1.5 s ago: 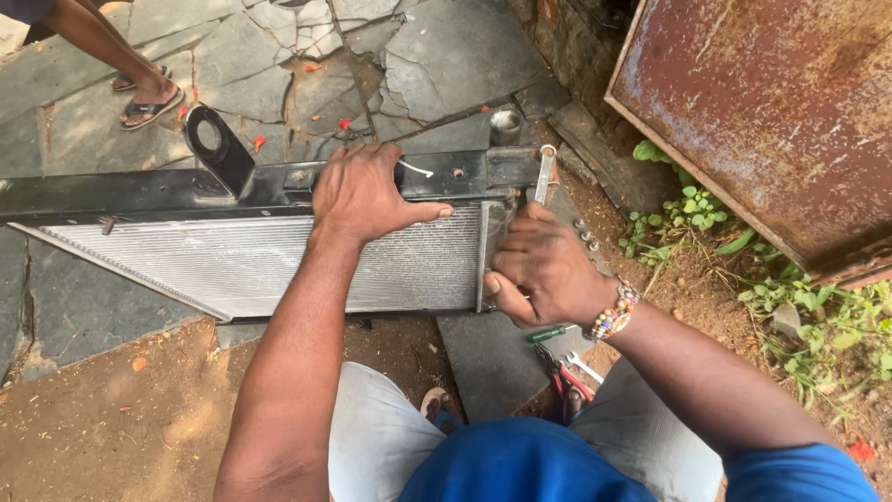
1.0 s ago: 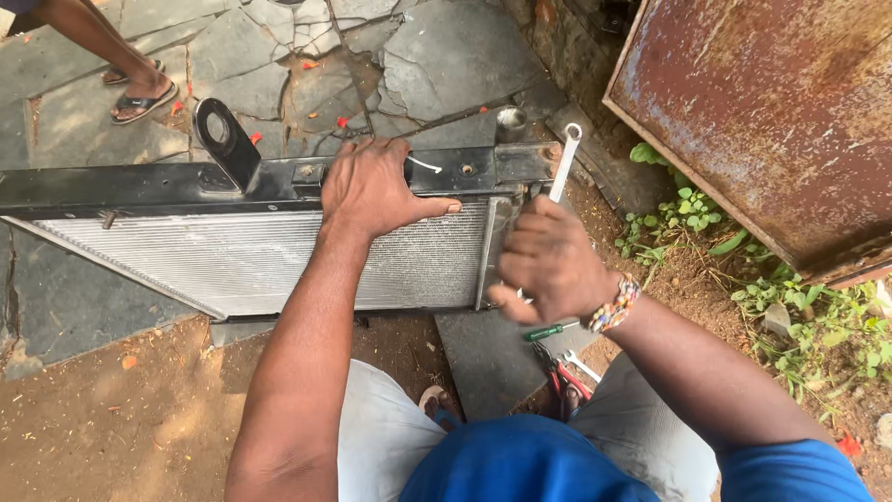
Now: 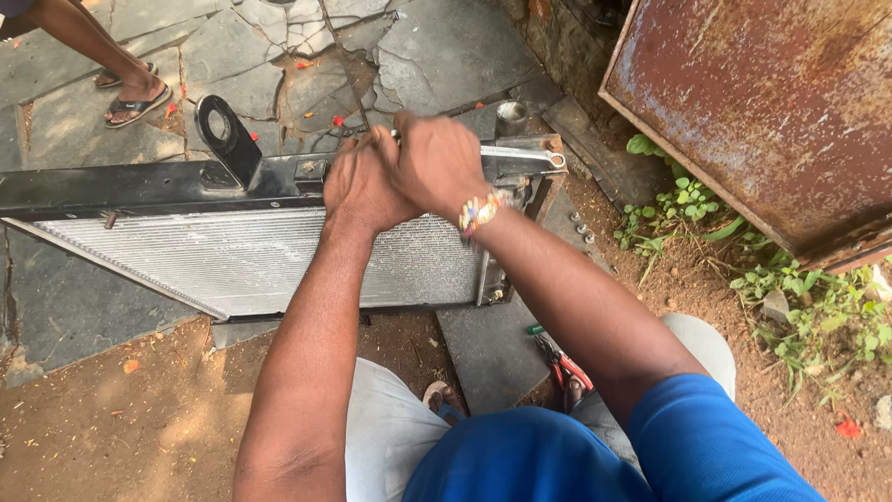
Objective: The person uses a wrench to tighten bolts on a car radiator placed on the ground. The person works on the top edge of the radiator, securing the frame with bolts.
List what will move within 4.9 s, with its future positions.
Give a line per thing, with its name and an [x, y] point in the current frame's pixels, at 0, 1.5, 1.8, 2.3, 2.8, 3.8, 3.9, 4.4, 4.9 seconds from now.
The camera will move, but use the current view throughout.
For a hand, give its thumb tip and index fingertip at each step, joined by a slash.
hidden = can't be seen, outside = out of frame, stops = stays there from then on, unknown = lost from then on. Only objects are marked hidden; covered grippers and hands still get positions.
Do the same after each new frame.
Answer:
silver double-ended ring wrench: [481, 151] [523, 219] [530, 221] [492, 157] [484, 132] [533, 212] [593, 222] [591, 213] [537, 200]
left hand: [424, 193]/[390, 160] [458, 215]/[395, 151] [460, 213]/[397, 152] [428, 190]/[404, 156] [454, 209]/[404, 161] [449, 216]/[394, 148] [449, 225]/[397, 156] [455, 216]/[393, 146] [456, 210]/[396, 150]
right hand: [379, 136]/[404, 143] [452, 283]/[490, 273] [466, 313]/[501, 292] [403, 180]/[442, 187] [374, 112]/[410, 123] [474, 278]/[506, 279] [600, 308]/[622, 322] [627, 234]/[600, 227] [538, 188]/[516, 201]

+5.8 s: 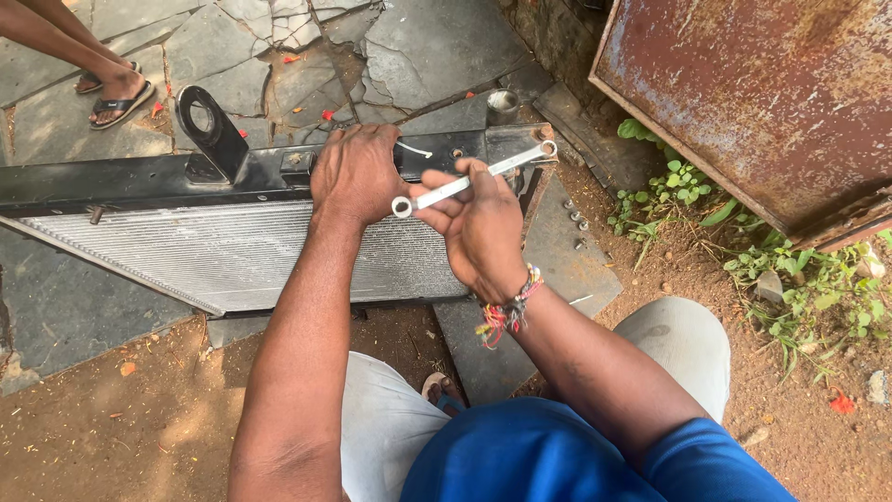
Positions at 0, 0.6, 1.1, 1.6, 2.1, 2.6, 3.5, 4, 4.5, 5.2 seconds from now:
silver double-ended ring wrench: [474, 179] [498, 201] [526, 220] [567, 221] [520, 212] [526, 217] [481, 150] [475, 127] [478, 132] [477, 144]
left hand: [417, 187]/[390, 148] [447, 198]/[388, 140] [446, 206]/[390, 150] [458, 199]/[401, 147] [450, 198]/[392, 138] [452, 206]/[386, 139] [445, 198]/[394, 138] [453, 198]/[393, 148] [456, 204]/[390, 150] [428, 190]/[397, 153]
right hand: [480, 166]/[457, 166] [491, 189]/[481, 189] [502, 223]/[495, 223] [571, 212]/[551, 212] [488, 249]/[492, 231] [475, 281]/[506, 246] [421, 143]/[434, 141] [427, 108]/[435, 111] [392, 122]/[433, 120] [374, 125]/[399, 140]

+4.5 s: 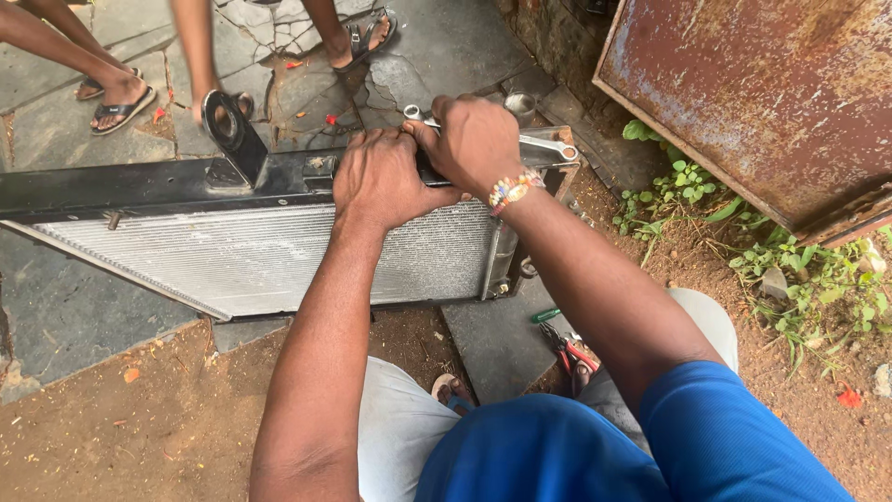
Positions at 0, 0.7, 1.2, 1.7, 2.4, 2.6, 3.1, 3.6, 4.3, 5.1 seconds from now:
silver double-ended ring wrench: [492, 134] [493, 146] [531, 207] [567, 213] [551, 213] [532, 211] [490, 135] [505, 171] [581, 221] [552, 211]
left hand: [471, 205]/[404, 151] [442, 192]/[411, 155] [452, 201]/[399, 144] [459, 203]/[399, 145] [469, 203]/[401, 147] [470, 201]/[402, 138] [452, 193]/[402, 145] [408, 168]/[404, 149] [457, 206]/[399, 139] [468, 202]/[405, 145]
right hand: [407, 124]/[447, 122] [392, 127]/[415, 142] [456, 265]/[491, 267] [531, 303]/[549, 279] [508, 319]/[529, 274] [469, 320]/[507, 269] [379, 116]/[419, 128] [409, 198]/[434, 200] [568, 311]/[600, 306] [501, 309]/[514, 273]

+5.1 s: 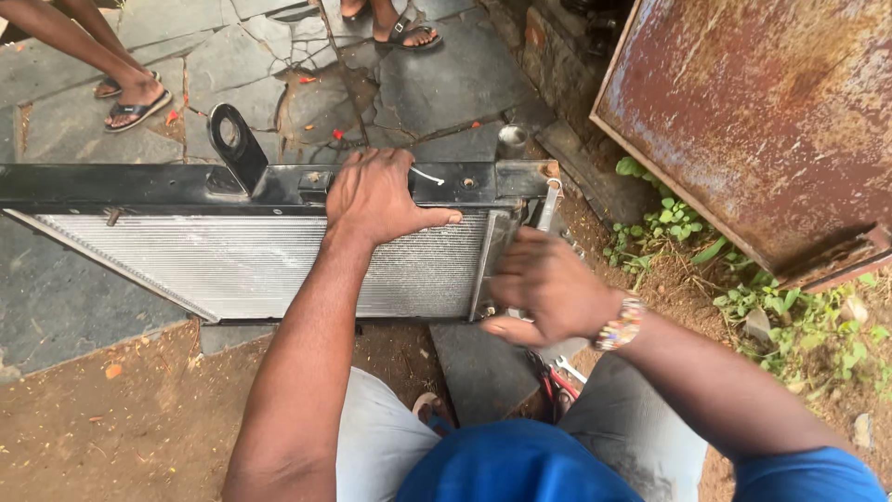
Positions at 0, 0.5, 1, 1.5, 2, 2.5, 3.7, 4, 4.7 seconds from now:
silver double-ended ring wrench: [537, 244] [530, 233] [478, 157] [483, 178] [552, 243] [488, 230] [488, 209] [488, 215] [571, 258]
left hand: [459, 228]/[403, 170] [458, 229]/[401, 162] [446, 223]/[403, 167] [427, 213]/[409, 170] [451, 236]/[397, 166] [451, 230]/[399, 167] [402, 195]/[396, 167] [430, 212]/[398, 166] [444, 234]/[391, 167]
right hand: [482, 336]/[498, 301] [461, 321]/[494, 289] [373, 139]/[414, 154] [393, 176]/[408, 183] [529, 309]/[555, 310] [432, 294]/[461, 288] [390, 233]/[415, 237] [395, 247]/[416, 248] [555, 339]/[582, 331]

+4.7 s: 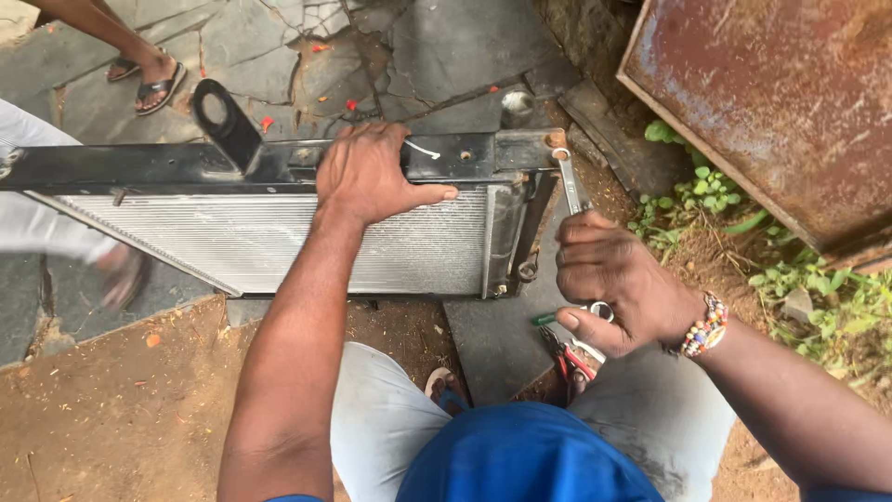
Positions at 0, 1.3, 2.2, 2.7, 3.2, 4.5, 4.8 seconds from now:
silver double-ended ring wrench: [580, 227] [486, 154] [486, 148] [542, 231] [560, 224] [545, 226] [527, 202]
left hand: [454, 204]/[398, 135] [435, 173]/[412, 125] [429, 178]/[405, 150] [450, 199]/[399, 136] stops
right hand: [560, 314]/[591, 305] [363, 160]/[411, 150] [383, 133]/[410, 144] [503, 293]/[537, 293] [532, 273]/[572, 288] [495, 300]/[530, 302] [433, 300]/[485, 273]

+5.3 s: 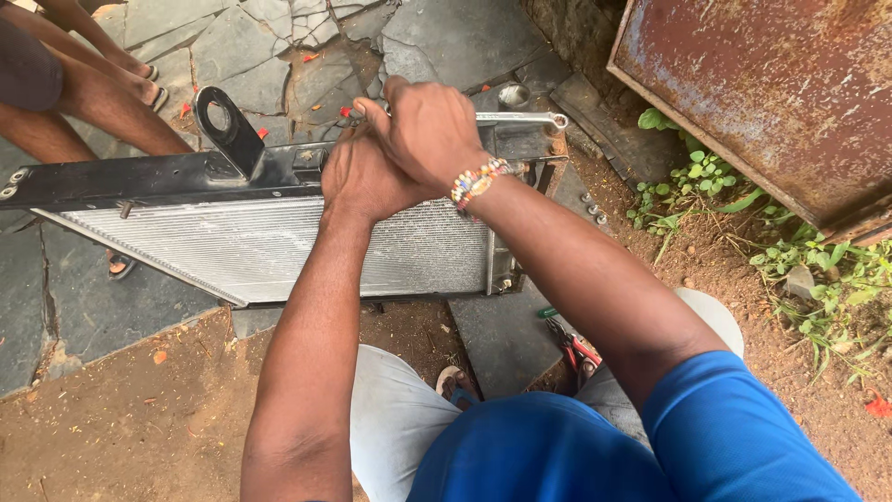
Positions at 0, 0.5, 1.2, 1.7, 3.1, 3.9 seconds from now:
silver double-ended ring wrench: [478, 117] [488, 147] [585, 195] [554, 198] [495, 117] [491, 139]
left hand: [448, 192]/[393, 129] [411, 174]/[404, 134] [459, 201]/[403, 134] [464, 201]/[404, 137] [460, 201]/[407, 146] [443, 189]/[408, 150]
right hand: [359, 106]/[402, 113] [389, 166]/[413, 171] [561, 284]/[591, 275] [515, 276]/[549, 259] [390, 79]/[419, 92] [385, 129]/[416, 136]

